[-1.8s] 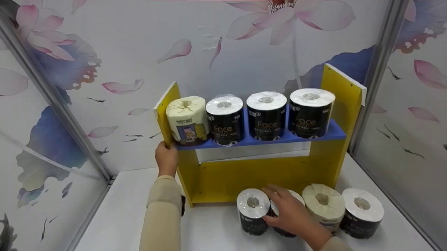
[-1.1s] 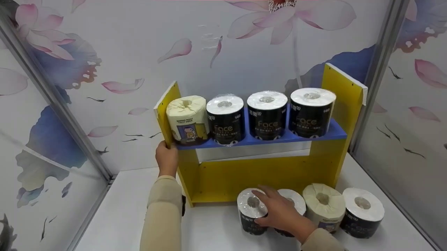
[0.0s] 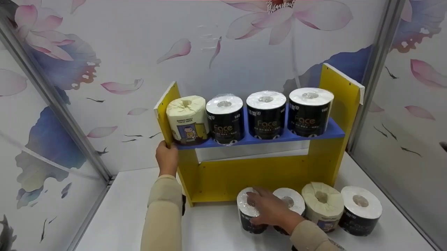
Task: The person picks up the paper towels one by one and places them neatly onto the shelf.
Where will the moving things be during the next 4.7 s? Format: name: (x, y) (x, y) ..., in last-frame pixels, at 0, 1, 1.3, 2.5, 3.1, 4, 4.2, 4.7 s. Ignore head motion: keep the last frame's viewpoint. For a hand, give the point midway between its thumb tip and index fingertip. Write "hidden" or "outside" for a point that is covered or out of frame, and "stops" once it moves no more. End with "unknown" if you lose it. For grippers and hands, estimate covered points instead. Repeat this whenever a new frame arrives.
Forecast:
black-wrapped paper roll: (253, 211) (253, 210) (253, 211) (252, 210) (250, 210) (240, 210) (237, 210) (231, 205)
right hand: (252, 208) (249, 207) (249, 206) (249, 204) (246, 205) (238, 205) (235, 207) (230, 201)

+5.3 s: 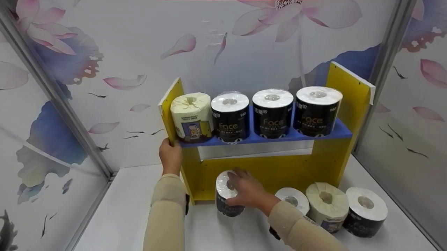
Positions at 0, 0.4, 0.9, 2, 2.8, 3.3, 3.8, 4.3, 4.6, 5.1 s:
black-wrapped paper roll: (231, 193) (230, 188) (229, 183) (228, 179) stops
right hand: (230, 189) (228, 186) (227, 186) (226, 183) (226, 175) stops

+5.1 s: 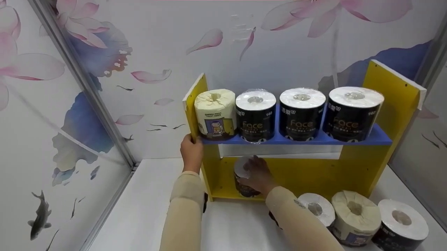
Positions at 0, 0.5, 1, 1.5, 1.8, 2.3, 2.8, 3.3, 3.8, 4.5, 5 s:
right hand: (245, 174) (244, 174) (244, 173) (246, 175) (248, 173) (256, 168) (258, 174) (263, 182) (272, 188) (286, 195) (293, 198)

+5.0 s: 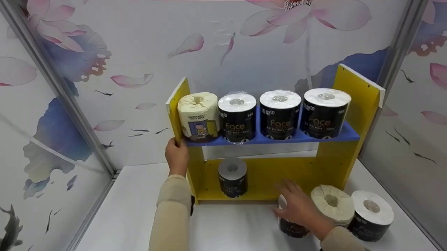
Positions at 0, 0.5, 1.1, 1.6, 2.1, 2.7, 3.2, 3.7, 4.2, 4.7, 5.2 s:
black-wrapped paper roll: (295, 215) (295, 215) (295, 214) (295, 213) (295, 214) (294, 213) (292, 211) (291, 212) (291, 213) (288, 212) (287, 202)
right hand: (276, 195) (281, 200) (285, 202) (286, 205) (286, 206) (285, 205) (283, 203) (283, 203) (283, 205) (283, 203) (285, 193)

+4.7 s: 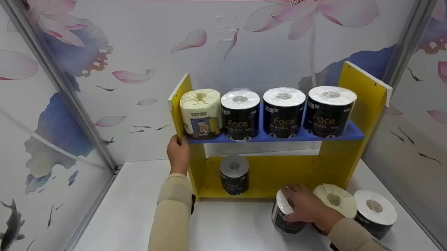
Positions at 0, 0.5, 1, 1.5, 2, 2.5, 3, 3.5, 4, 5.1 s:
black-wrapped paper roll: (290, 211) (290, 201) (286, 192) (282, 184) (277, 179) (272, 177) (271, 177) (269, 177) (267, 176) (265, 177)
right hand: (285, 201) (287, 191) (282, 185) (279, 179) (274, 174) (268, 172) (267, 171) (265, 170) (264, 170) (259, 170)

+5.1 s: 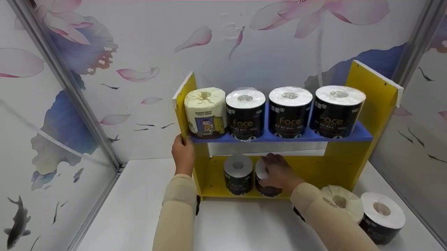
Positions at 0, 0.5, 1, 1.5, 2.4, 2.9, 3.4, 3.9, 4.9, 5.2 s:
right hand: (263, 170) (263, 171) (263, 170) (262, 171) (262, 168) (261, 168) (261, 165) (265, 162) (270, 166) (274, 168)

